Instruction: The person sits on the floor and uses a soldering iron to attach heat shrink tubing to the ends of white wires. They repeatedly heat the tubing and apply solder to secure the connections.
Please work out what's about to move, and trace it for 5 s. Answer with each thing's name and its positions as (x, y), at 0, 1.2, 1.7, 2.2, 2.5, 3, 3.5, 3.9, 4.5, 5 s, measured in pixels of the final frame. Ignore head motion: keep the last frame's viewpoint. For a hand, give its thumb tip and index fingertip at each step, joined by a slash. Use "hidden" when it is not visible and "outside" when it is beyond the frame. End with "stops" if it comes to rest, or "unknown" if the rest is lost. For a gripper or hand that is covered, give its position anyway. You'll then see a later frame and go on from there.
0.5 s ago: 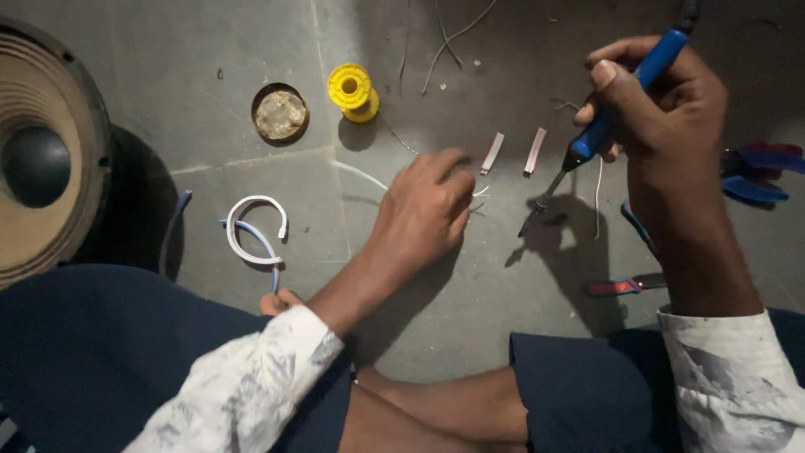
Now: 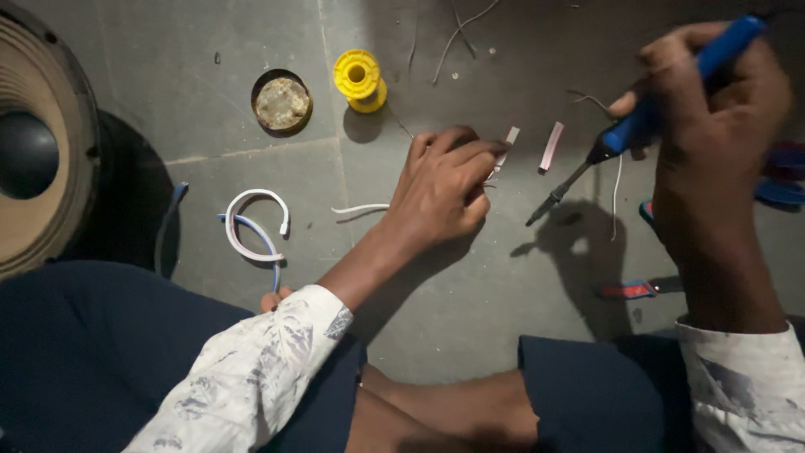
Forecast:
blue soldering iron: (629, 131) (611, 127) (603, 129) (613, 125) (604, 128) (602, 127) (616, 122) (617, 121) (620, 120) (679, 67)
white wire: (381, 206) (391, 202) (391, 203) (392, 204) (392, 207) (389, 211) (389, 214) (390, 213) (389, 218) (409, 239)
short pink-white strip piece: (506, 147) (518, 148) (519, 149) (519, 149) (519, 149) (518, 148) (518, 148) (519, 148) (520, 148) (524, 168)
left hand: (473, 194)/(490, 165) (482, 191)/(504, 161) (481, 191)/(504, 159) (481, 189)/(504, 156) (482, 190)/(506, 154) (481, 190)/(502, 161) (483, 191)/(505, 157) (484, 191)/(508, 155) (485, 192)/(505, 159) (501, 220)/(517, 197)
right hand: (664, 55)/(658, 66) (646, 107)/(656, 94) (635, 113)/(647, 96) (650, 102)/(664, 93) (638, 104)/(650, 94) (632, 104)/(648, 95) (659, 103)/(674, 87) (663, 106)/(674, 90) (657, 102)/(676, 86) (738, 66)/(726, 53)

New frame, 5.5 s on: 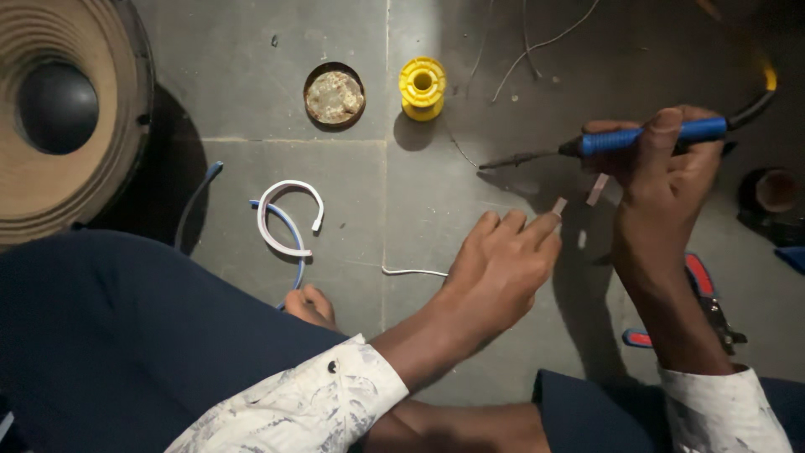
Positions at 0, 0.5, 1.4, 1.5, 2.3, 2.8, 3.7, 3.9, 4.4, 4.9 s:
blue soldering iron: (614, 142) (606, 143) (733, 119) (730, 119) (724, 121) (721, 126) (692, 184) (681, 194) (666, 213) (642, 209)
white wire: (438, 273) (438, 274) (421, 221) (424, 212) (418, 230) (410, 235) (408, 231) (410, 230) (417, 224) (416, 226)
short pink-white strip piece: (556, 211) (558, 210) (544, 201) (542, 201) (539, 202) (539, 208) (542, 207) (545, 206) (550, 201) (551, 202)
left hand: (521, 263)/(546, 243) (524, 264)/(546, 244) (514, 242)/(530, 223) (510, 240)/(524, 224) (514, 233)/(513, 223) (510, 238)/(522, 219) (507, 234)/(524, 216) (511, 233)/(527, 214) stops
right hand: (666, 120)/(657, 124) (653, 130)/(649, 126) outside/(778, 130) outside/(775, 126) outside/(771, 127) outside/(750, 135) (761, 167)/(737, 155) (742, 181)/(738, 167) (708, 204)/(726, 199) (677, 200)/(690, 193)

